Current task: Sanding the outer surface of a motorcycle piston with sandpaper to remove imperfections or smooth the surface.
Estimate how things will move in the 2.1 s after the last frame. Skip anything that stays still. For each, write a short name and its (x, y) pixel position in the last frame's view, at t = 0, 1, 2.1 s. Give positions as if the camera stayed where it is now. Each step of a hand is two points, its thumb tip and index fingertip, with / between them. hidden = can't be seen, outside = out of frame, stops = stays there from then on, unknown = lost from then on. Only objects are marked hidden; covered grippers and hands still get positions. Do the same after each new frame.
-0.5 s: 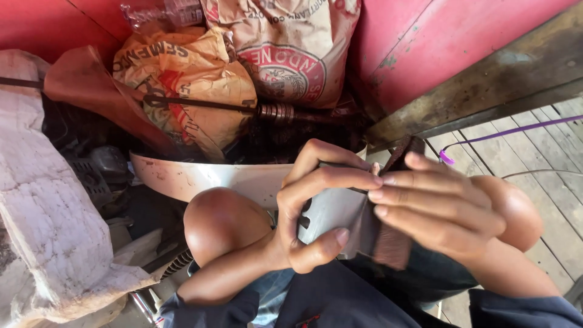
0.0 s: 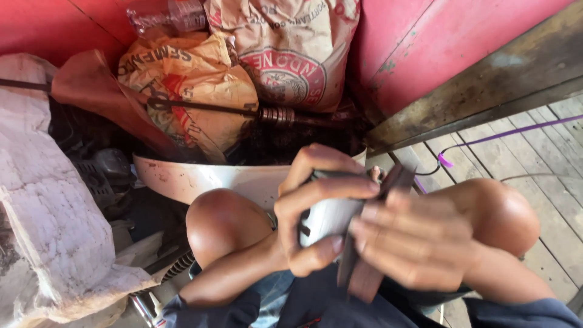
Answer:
silver metal piston: (332, 217) (339, 225) (334, 231)
brown sandpaper piece: (375, 232) (376, 247) (377, 269)
left hand: (343, 249)/(373, 186) (339, 255)/(378, 202) (316, 256)/(364, 202)
right hand: (364, 234)/(362, 240) (369, 258)/(363, 261) (363, 275)/(352, 291)

